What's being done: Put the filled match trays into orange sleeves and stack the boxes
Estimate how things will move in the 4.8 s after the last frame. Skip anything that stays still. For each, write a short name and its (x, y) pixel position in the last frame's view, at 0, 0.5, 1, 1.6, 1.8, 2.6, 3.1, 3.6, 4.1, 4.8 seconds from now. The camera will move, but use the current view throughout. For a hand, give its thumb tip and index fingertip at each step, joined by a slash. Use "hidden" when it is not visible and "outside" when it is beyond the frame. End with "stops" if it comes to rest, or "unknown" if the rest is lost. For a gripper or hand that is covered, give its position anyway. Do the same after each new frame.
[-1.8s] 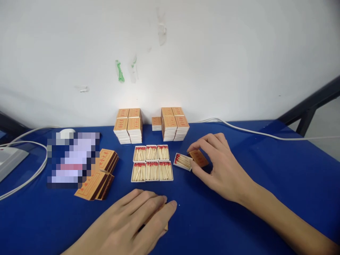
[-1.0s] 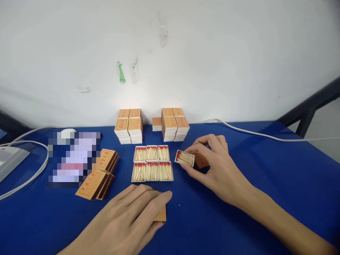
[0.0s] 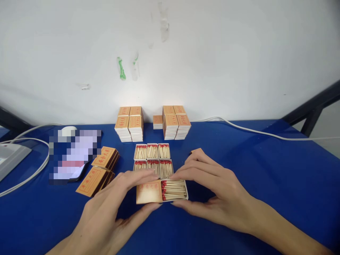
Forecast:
orange matchbox sleeve: (149, 192) (150, 195) (150, 195) (151, 197) (151, 198) (158, 188) (158, 199) (162, 212) stops
filled match tray: (174, 190) (174, 193) (175, 192) (175, 194) (174, 195) (177, 196) (164, 224) (165, 232) (165, 229) hidden
left hand: (157, 199)/(152, 175) (157, 201)/(155, 177) (157, 204)/(151, 178) (159, 206)/(155, 180) (160, 206)/(156, 180) (154, 183)/(156, 180) (158, 184)/(162, 178) (163, 193)/(156, 181) (165, 196)/(158, 184) (166, 195)/(157, 181)
right hand: (175, 202)/(173, 181) (174, 206)/(172, 185) (177, 204)/(169, 190) (176, 208)/(170, 186) (174, 209)/(169, 183) (169, 217)/(173, 180) outside/(160, 184) outside/(156, 194) (162, 236)/(155, 194) (164, 228)/(154, 195)

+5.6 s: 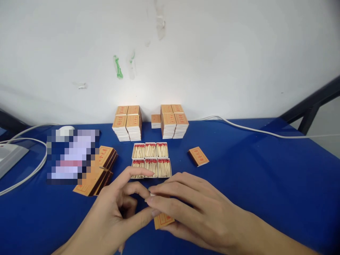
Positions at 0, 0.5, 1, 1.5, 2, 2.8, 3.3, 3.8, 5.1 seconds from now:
orange matchbox sleeve: (163, 215) (194, 151) (199, 153) (196, 157) (185, 161) stops
closed orange matchbox: (198, 157) (198, 157) (198, 157) (195, 162) (185, 166) stops
orange matchbox sleeve: (89, 181) (89, 181) (89, 181) (89, 181) (89, 181) (89, 181) (126, 200) (170, 222) (155, 216)
filled match tray: (164, 168) (164, 168) (164, 168) (164, 168) (164, 168) (164, 168) (164, 168) (164, 168) (174, 184)
left hand: (164, 202)/(150, 176) (162, 197)/(149, 179) (157, 198)/(151, 180) (150, 197)/(150, 177) (148, 198)/(151, 178) (105, 165)/(97, 142) (112, 164)/(100, 152) (157, 226)/(170, 208) (155, 216)/(160, 205)
right hand: (163, 219)/(151, 201) (194, 164)/(187, 144) (200, 162)/(191, 142) (194, 166)/(185, 150) (186, 171)/(176, 152) (186, 168)/(177, 149) (184, 168)/(175, 153) (173, 177)/(166, 177) (180, 180)/(184, 180)

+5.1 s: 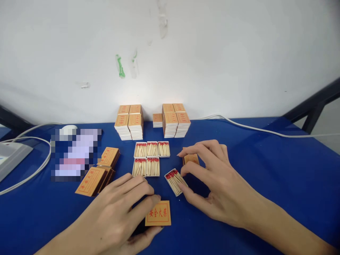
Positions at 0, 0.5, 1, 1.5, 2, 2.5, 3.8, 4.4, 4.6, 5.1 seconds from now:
orange matchbox sleeve: (158, 213) (155, 203) (153, 202) (152, 197) (153, 200) (153, 198) (151, 201) (150, 202) (151, 201) (154, 202)
filled match tray: (176, 182) (175, 183) (174, 183) (175, 191) (176, 194) (173, 191) (176, 194) (175, 194) (176, 195) (175, 198)
left hand: (158, 213)/(163, 203) (152, 202)/(159, 194) (151, 202)/(157, 194) (152, 196)/(157, 192) (153, 197)/(159, 192) (151, 195)/(159, 188) (148, 200)/(153, 185) (147, 200)/(151, 185) (148, 200)/(153, 185) (152, 206)/(157, 187)
right hand: (182, 178)/(186, 178) (171, 188)/(182, 176) (177, 184)/(175, 175) (177, 194)/(173, 185) (178, 199)/(172, 190) (180, 194)/(167, 185) (181, 203)/(166, 189) (181, 206)/(166, 189) (181, 206)/(166, 189) (175, 211)/(164, 188)

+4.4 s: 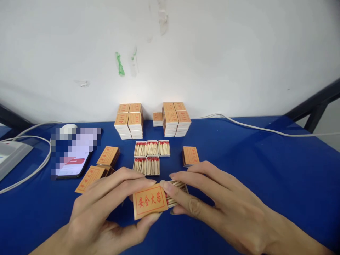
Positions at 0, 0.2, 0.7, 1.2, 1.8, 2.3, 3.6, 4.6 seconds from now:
orange matchbox sleeve: (150, 201) (151, 201) (154, 201) (156, 199) (169, 233) (169, 217) (171, 211) (173, 207)
filled match tray: (175, 194) (176, 194) (175, 198) (176, 208) (152, 219) (157, 201) (161, 194) (163, 190)
left hand: (147, 200)/(151, 185) (148, 200)/(153, 185) (152, 206)/(157, 187) (159, 212)/(153, 162) outside/(167, 175) (167, 224)/(166, 179) (167, 213)/(159, 176) (173, 226)/(171, 222)
right hand: (181, 206)/(166, 188) (181, 206)/(166, 188) (175, 210)/(164, 187) (179, 237)/(169, 191) outside/(156, 211) (166, 242)/(161, 199) (167, 219)/(166, 194) (167, 220)/(167, 192)

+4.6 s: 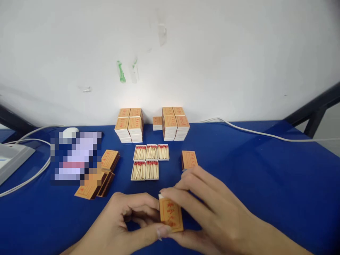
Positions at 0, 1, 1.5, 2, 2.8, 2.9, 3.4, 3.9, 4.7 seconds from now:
orange matchbox sleeve: (190, 159) (190, 159) (189, 165) (189, 165) (152, 120) (151, 119) (151, 125) (154, 123) hidden
closed orange matchbox: (187, 170) (187, 170) (188, 169) (188, 170) (150, 126) (150, 125) (150, 129) hidden hidden
orange matchbox sleeve: (171, 214) (190, 161) (190, 160) (191, 161) (154, 113) (153, 113) (151, 119) (149, 121) (146, 129)
left hand: (171, 233)/(169, 229) (164, 210)/(166, 210) unknown
right hand: (165, 227)/(165, 199) (187, 169)/(185, 150) (186, 170)/(181, 148) (185, 170)/(180, 149) (148, 126)/(148, 111) (147, 126)/(147, 112) (151, 127)/(153, 122) (154, 124)/(157, 122) (157, 119)/(151, 117)

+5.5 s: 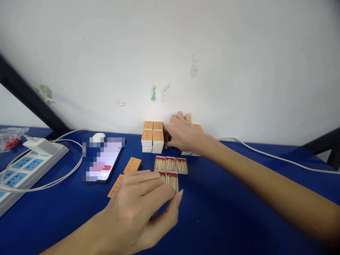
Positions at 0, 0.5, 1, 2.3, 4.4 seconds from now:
orange matchbox sleeve: (167, 139) (171, 144) (180, 117) (177, 126) (181, 126)
orange matchbox sleeve: (117, 187) (117, 187) (117, 187) (117, 187) (152, 202)
left hand: (175, 193)/(176, 214) (170, 179)/(173, 189) (191, 119)/(191, 111) (183, 129)/(179, 129) (152, 208)/(162, 186)
right hand: (165, 142)/(172, 137) (172, 147)/(174, 141) (183, 122)/(184, 114) (237, 162)/(230, 149) (218, 176)/(210, 161)

